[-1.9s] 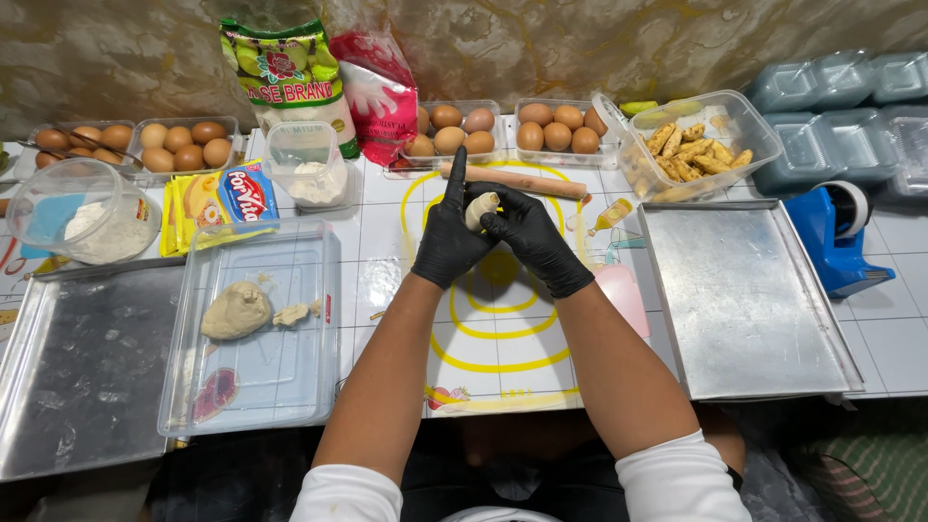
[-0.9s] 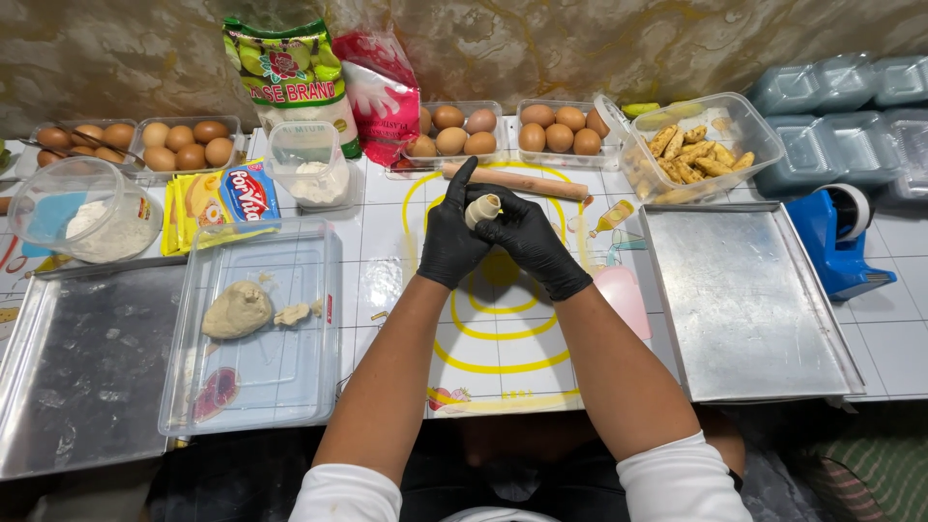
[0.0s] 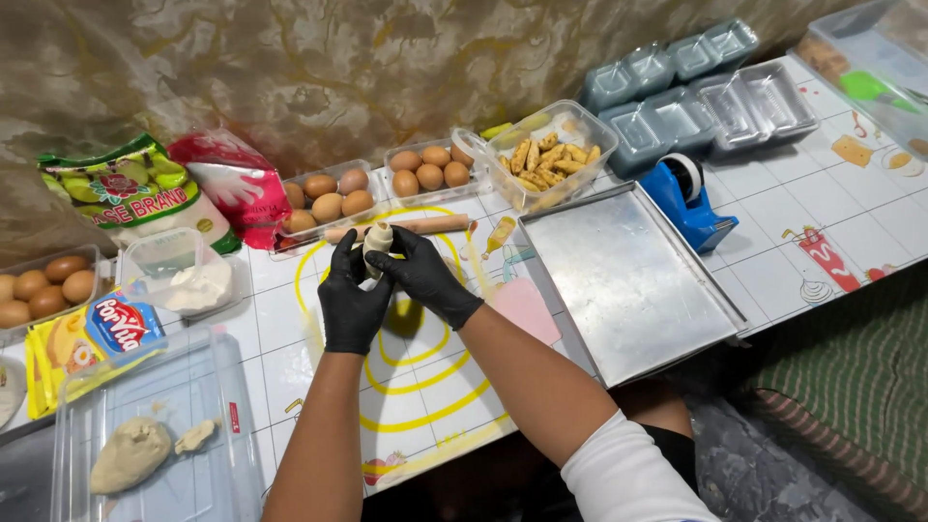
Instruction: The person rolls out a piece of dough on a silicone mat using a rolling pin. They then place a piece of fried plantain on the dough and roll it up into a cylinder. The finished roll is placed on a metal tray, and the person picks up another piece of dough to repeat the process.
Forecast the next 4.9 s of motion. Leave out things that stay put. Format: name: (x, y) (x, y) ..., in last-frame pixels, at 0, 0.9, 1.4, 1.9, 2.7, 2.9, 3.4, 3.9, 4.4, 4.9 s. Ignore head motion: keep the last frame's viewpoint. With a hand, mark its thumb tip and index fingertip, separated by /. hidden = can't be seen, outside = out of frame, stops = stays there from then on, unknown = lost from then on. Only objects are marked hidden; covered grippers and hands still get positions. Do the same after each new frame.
rolled dough cylinder: (377, 244) (538, 190) (546, 228) (545, 231) (565, 234) (567, 236) (550, 245) stops
left hand: (388, 269)/(352, 235) (397, 276)/(371, 246) (396, 276)/(376, 249) (398, 278)/(379, 249) stops
right hand: (364, 257)/(367, 231) (522, 187)/(542, 160) (545, 240)/(548, 210) (541, 248)/(530, 220) (579, 234)/(554, 220) (586, 225)/(568, 193) (543, 250)/(555, 226) (542, 238)/(556, 226) (559, 229)/(563, 225) (442, 475)/(429, 417)

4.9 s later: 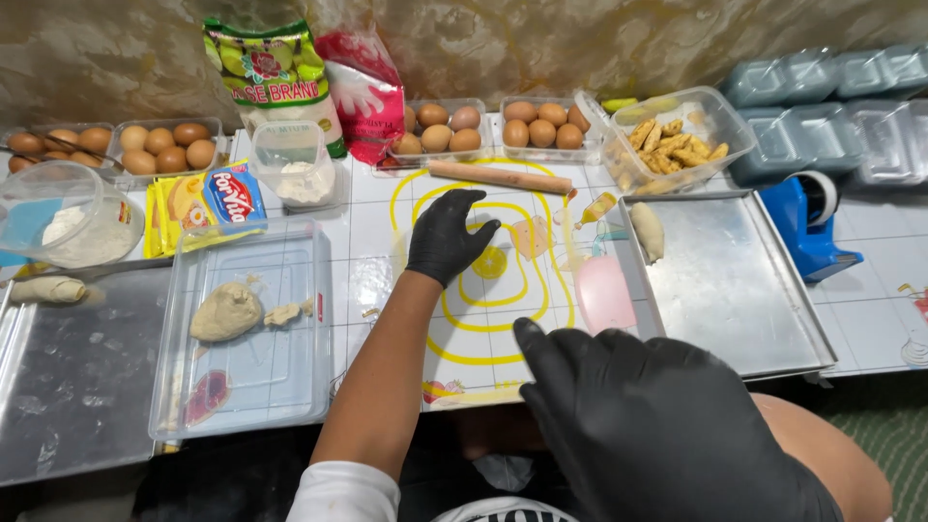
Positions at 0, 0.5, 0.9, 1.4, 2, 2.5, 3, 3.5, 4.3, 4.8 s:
large dough lump: (226, 313) (226, 313) (226, 313) (226, 313) (226, 313) (226, 313) (253, 303) (253, 300) (249, 286) (251, 283)
left hand: (493, 222)/(482, 195) (487, 220)/(477, 190) (481, 223)/(471, 192) (480, 229)/(461, 193) (327, 300)/(330, 262) (309, 321)/(314, 308) (283, 315)/(257, 274) (280, 304)/(269, 295) (284, 271)/(266, 285) (285, 289)/(273, 267)
right hand: (546, 401)/(549, 346) outside/(368, 475) (495, 219)/(495, 201) (529, 205)/(527, 169) (531, 201)/(526, 185) stops

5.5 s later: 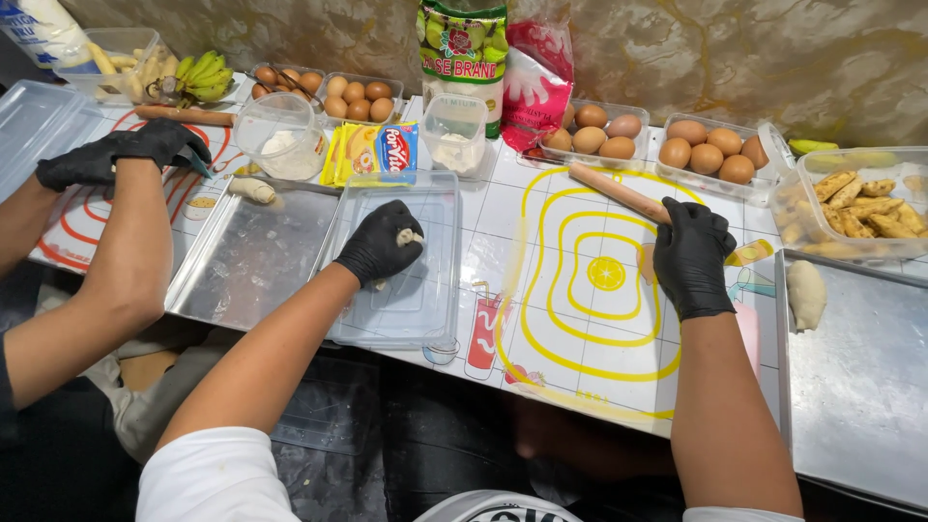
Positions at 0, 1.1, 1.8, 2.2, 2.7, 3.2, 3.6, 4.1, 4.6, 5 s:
small dough portion: hidden hidden hidden hidden hidden hidden hidden hidden (391, 203) (384, 295)
left hand: (419, 246)/(421, 234) (404, 242)/(403, 180) (403, 246)/(400, 242) (408, 247)/(400, 233) (413, 246)/(395, 233) (413, 241)/(416, 231) (429, 234)/(398, 246) (421, 220)/(400, 233) (407, 218)/(399, 211) (370, 292)/(374, 263)

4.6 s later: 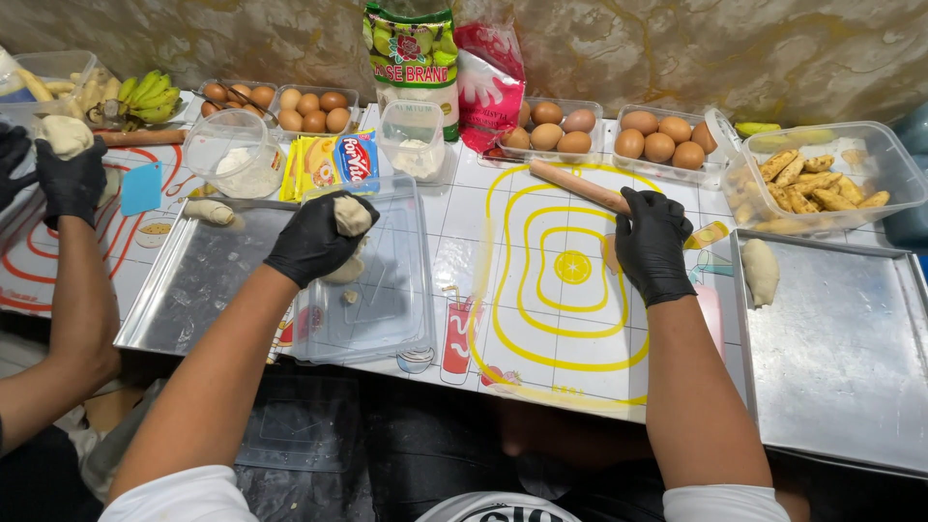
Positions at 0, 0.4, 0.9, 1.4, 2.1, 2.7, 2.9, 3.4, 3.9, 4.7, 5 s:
small dough portion: (351, 216) (353, 308) (359, 304) (346, 295) (337, 276) (479, 337) (522, 290) (561, 223) (578, 202) (573, 195) (560, 192)
left hand: (368, 229)/(360, 223) (338, 307)/(340, 277) (367, 318)/(358, 291) (348, 309)/(350, 288) (341, 221)/(349, 272) (486, 282)/(498, 336) (506, 235)/(528, 291) (562, 183)/(570, 207) (581, 194)/(579, 191) (572, 177)/(585, 175) (566, 181)/(576, 189)
right hand: (619, 219)/(621, 193) (620, 220)/(621, 195) (620, 221)/(622, 195) (621, 220)/(622, 194) (618, 220)/(622, 194) (619, 221)/(622, 195) (621, 220)/(624, 195) (627, 216)/(624, 194) (573, 223)/(589, 177) (590, 214)/(597, 187) (665, 222)/(676, 207)

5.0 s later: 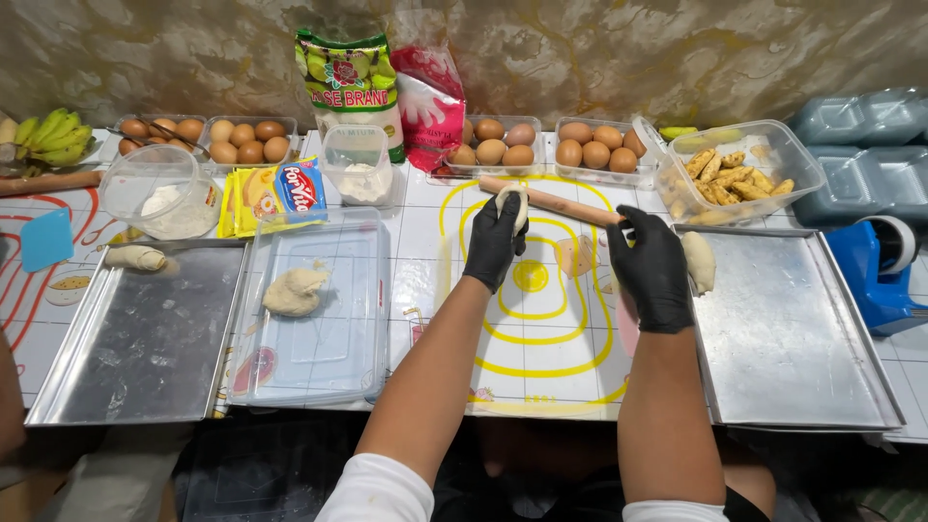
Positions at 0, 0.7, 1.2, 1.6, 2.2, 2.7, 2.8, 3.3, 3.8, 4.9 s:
pink dough scraper: (631, 316) (617, 326) (608, 329) (590, 286) (494, 221) (531, 212) (538, 216) (568, 216) (566, 231) (571, 250)
small dough portion: (512, 204) (508, 240) (509, 233) (515, 237) (521, 256) (522, 247) (519, 251) (532, 263) (533, 214) (570, 226)
left hand: (516, 194)/(527, 200) (509, 210)/(517, 192) (473, 195)/(526, 182) (468, 192)/(536, 190) (464, 198)/(531, 211) (467, 201)/(528, 190) (519, 207)/(534, 197) (545, 231)/(553, 216) (536, 213)/(526, 201) (346, 231)/(363, 252)
right hand: (612, 225)/(620, 210) (612, 347)/(622, 313) (603, 341)/(645, 299) (600, 278)/(614, 261) (518, 233)/(519, 226) (540, 213)/(546, 206) (545, 214)/(551, 208) (579, 193)/(580, 190) (572, 211)/(582, 188) (585, 195)/(564, 210)

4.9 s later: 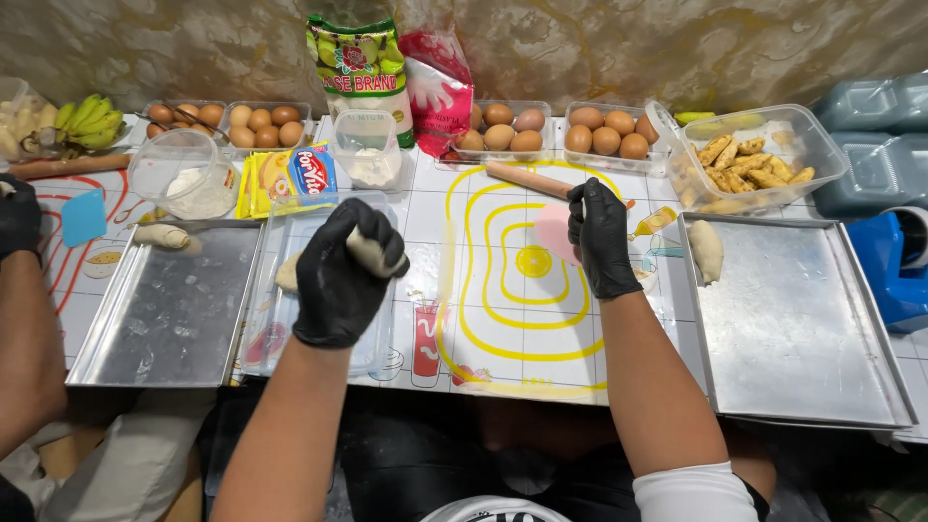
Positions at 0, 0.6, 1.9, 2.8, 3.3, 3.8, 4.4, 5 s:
small dough portion: (577, 212) (565, 201) (521, 249) (537, 193) (544, 185) (548, 193) (537, 187) (545, 190)
small dough scrap: (371, 254) (499, 247) hidden (357, 255) stops
left hand: (348, 211)/(364, 231) (506, 236)/(508, 234) (392, 262)/(373, 233) (533, 187)/(532, 179) (547, 190)/(539, 177) (546, 195)/(545, 186) (536, 182)/(537, 179) (538, 193)/(542, 185)
right hand: (592, 181)/(572, 195) (555, 194)/(558, 179) (512, 263)/(507, 233) (538, 191)/(544, 181) (561, 180)/(556, 164) (560, 180)/(561, 172) (537, 187)/(538, 171) (539, 192)/(540, 177)

